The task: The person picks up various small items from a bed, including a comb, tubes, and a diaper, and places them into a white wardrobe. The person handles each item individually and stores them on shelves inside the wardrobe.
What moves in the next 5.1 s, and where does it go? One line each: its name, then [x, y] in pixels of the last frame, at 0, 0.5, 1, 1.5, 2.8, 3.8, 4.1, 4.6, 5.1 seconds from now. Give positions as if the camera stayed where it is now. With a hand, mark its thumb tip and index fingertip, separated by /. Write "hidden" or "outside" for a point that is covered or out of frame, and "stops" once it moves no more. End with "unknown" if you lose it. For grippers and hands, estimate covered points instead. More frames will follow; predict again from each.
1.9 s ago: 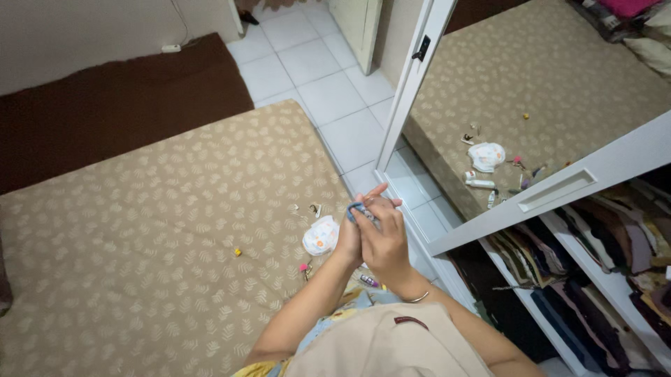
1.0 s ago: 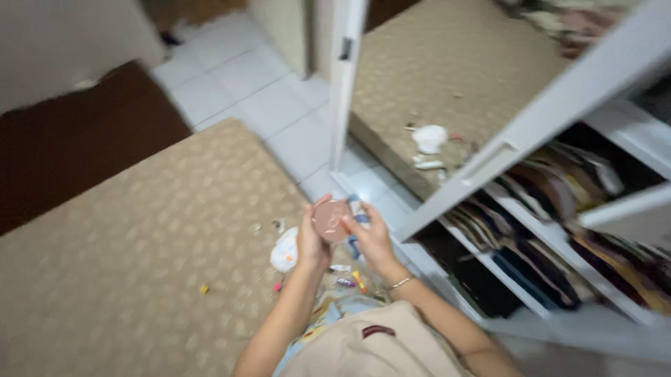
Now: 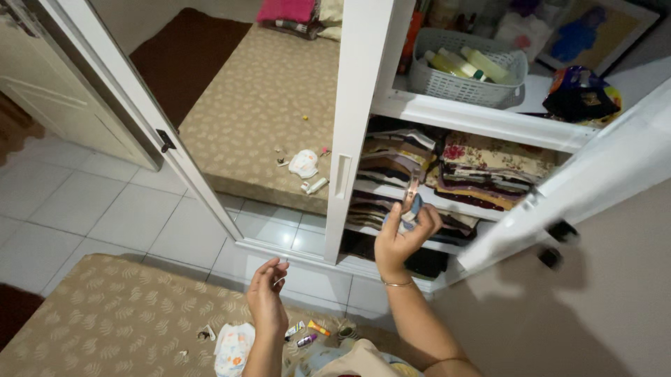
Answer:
round pink compact case: [412, 191] [463, 58] hidden hidden hidden hidden hidden hidden hidden
small blue patterned cloth: [412, 209] [454, 84] [468, 57] [343, 231] [357, 371] [248, 348] [204, 355] outside [207, 305]
left hand: [268, 269]/[275, 260] [257, 269]/[261, 259] [240, 279]/[244, 271] [229, 334]/[229, 325] outside outside outside outside outside
right hand: [397, 203]/[415, 203] [453, 64]/[470, 61] [459, 43]/[471, 33] [339, 224]/[337, 218] [366, 362]/[367, 369] [250, 349]/[245, 337] [220, 354]/[196, 336] outside [195, 284]/[201, 304]

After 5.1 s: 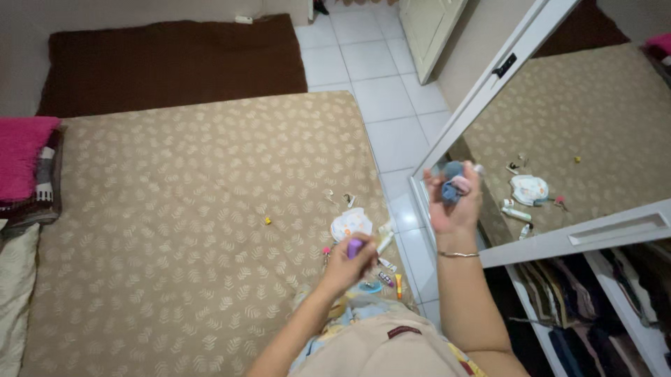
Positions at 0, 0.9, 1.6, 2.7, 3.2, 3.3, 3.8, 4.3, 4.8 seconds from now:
small blue patterned cloth: [455, 183] [392, 223] [374, 237] [375, 242] [384, 238] [405, 228] [385, 259] [404, 268] [420, 280]
purple tube and slim pale cosmetic sticks: [356, 247] [353, 235] [341, 234] [341, 250] [344, 245] [346, 248] [370, 250] [381, 229] [405, 230]
left hand: [374, 249]/[375, 248] [375, 235]/[372, 223] [356, 234]/[354, 228] [347, 254]/[343, 238] [362, 247]/[372, 244] [357, 242]/[373, 240] [366, 219]/[384, 213] [369, 205]/[376, 208] [407, 210]/[410, 217]
right hand: [466, 166]/[455, 179] [401, 212]/[379, 205] [367, 224]/[360, 210] [365, 225]/[362, 220] [393, 214]/[382, 214] [415, 208]/[403, 207] [375, 237]/[374, 231] [390, 248]/[395, 246] [412, 248]/[404, 263]

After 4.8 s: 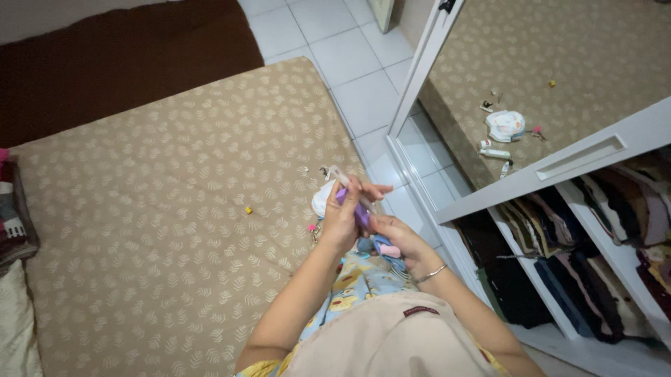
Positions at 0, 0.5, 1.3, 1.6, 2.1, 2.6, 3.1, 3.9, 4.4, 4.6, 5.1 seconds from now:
small blue patterned cloth: [384, 248] [372, 180] [394, 214] [465, 217] [607, 224] outside outside [444, 226] [426, 268] [435, 289] [424, 275]
purple tube and slim pale cosmetic sticks: [353, 204] [364, 186] [374, 206] [418, 199] [650, 236] outside outside hidden hidden hidden hidden
left hand: [351, 184]/[358, 189] [326, 175]/[364, 169] [369, 187]/[379, 185] [412, 188]/[423, 177] [447, 190]/[458, 180] [437, 181]/[448, 179] [413, 178]/[420, 179] [319, 209]/[326, 206] [297, 234]/[299, 236] [307, 234]/[310, 234] [311, 247]/[315, 252]
right hand: [371, 218]/[366, 233] [372, 209]/[372, 178] [379, 223]/[392, 194] [414, 214]/[420, 199] [633, 207]/outside outside outside [454, 220]/[443, 209] [435, 259]/[435, 253] [448, 281]/[449, 274] [429, 269]/[426, 267]

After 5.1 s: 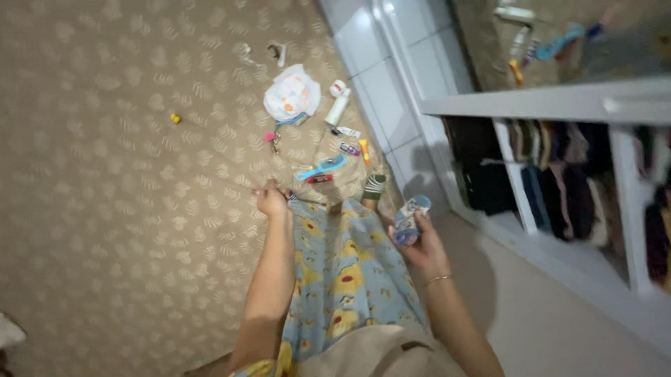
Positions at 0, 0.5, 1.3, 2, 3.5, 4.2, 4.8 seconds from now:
small blue patterned cloth: [410, 221] [381, 219] [374, 223] [350, 228] [357, 213] [370, 208] [383, 203]
silver nail clipper: hidden hidden [348, 202] [347, 214] [346, 193] [355, 211] [364, 189]
beaded keychain with pink charm and clipper: [273, 140] [273, 140] [273, 140] [273, 140] [273, 140] [272, 145] [260, 176]
left hand: [270, 180]/[276, 186] [325, 176]/[322, 167] [345, 200]/[345, 198] [336, 211]/[338, 212] [350, 199]/[346, 200] [282, 153]/[272, 145] [272, 184]/[275, 176]
right hand: [417, 215]/[414, 209] [387, 208]/[382, 210] [378, 205]/[370, 212] [348, 217]/[346, 210] [353, 202]/[350, 193] [365, 213]/[365, 209] [373, 197]/[372, 193]

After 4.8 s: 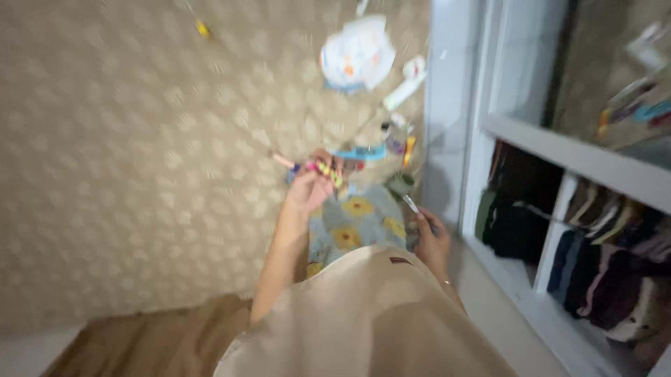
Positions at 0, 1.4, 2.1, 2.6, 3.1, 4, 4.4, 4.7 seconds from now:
small blue patterned cloth: [428, 227] outside outside outside outside outside outside outside
silver nail clipper: [411, 204] outside outside outside outside outside outside outside
beaded keychain with pink charm and clipper: [324, 171] outside outside outside outside outside outside outside
left hand: [322, 173]/[328, 164] [425, 347]/[510, 340] outside outside/[562, 370] outside [552, 373]/[574, 368] [514, 354]/outside outside
right hand: [419, 217]/[419, 211] outside/[531, 373] outside outside outside outside outside outside

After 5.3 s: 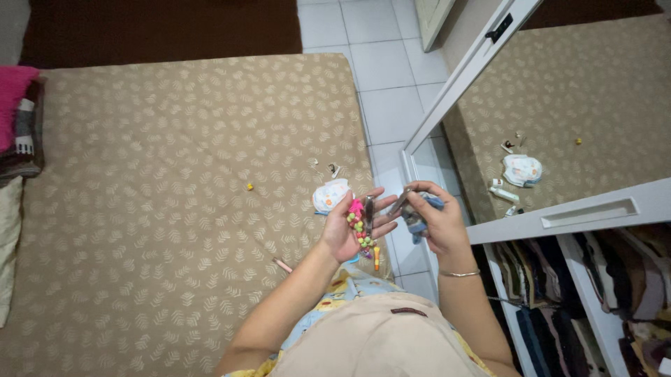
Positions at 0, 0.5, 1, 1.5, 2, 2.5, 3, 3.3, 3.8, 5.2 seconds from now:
small blue patterned cloth: [421, 214] [392, 220] [413, 195] [486, 175] [385, 199] [373, 220] [403, 214] [404, 222] [378, 230] [396, 209]
silver nail clipper: [398, 203] [377, 221] [380, 225] [373, 213] [363, 198] [353, 184] hidden hidden hidden [374, 216]
beaded keychain with pink charm and clipper: [360, 221] [361, 223] [364, 228] [360, 223] [367, 228] [346, 200] [354, 201] [357, 207] [352, 210] [363, 234]
left hand: [348, 190]/[383, 189] [352, 193]/[385, 192] [357, 201]/[383, 191] [349, 195]/[376, 186] [362, 200]/[374, 199] [335, 176]/[351, 162] [357, 194]/[357, 186] [340, 187]/[358, 194] [343, 192]/[367, 195] [369, 223]/[378, 198]
right hand: [409, 198]/[407, 191] [376, 214]/[379, 200] [401, 185]/[406, 182] [472, 162]/[494, 151] [376, 189]/[383, 185] [354, 219]/[369, 204] [382, 204]/[387, 198] [388, 202]/[390, 197] [360, 225]/[353, 218] [381, 197]/[386, 190]

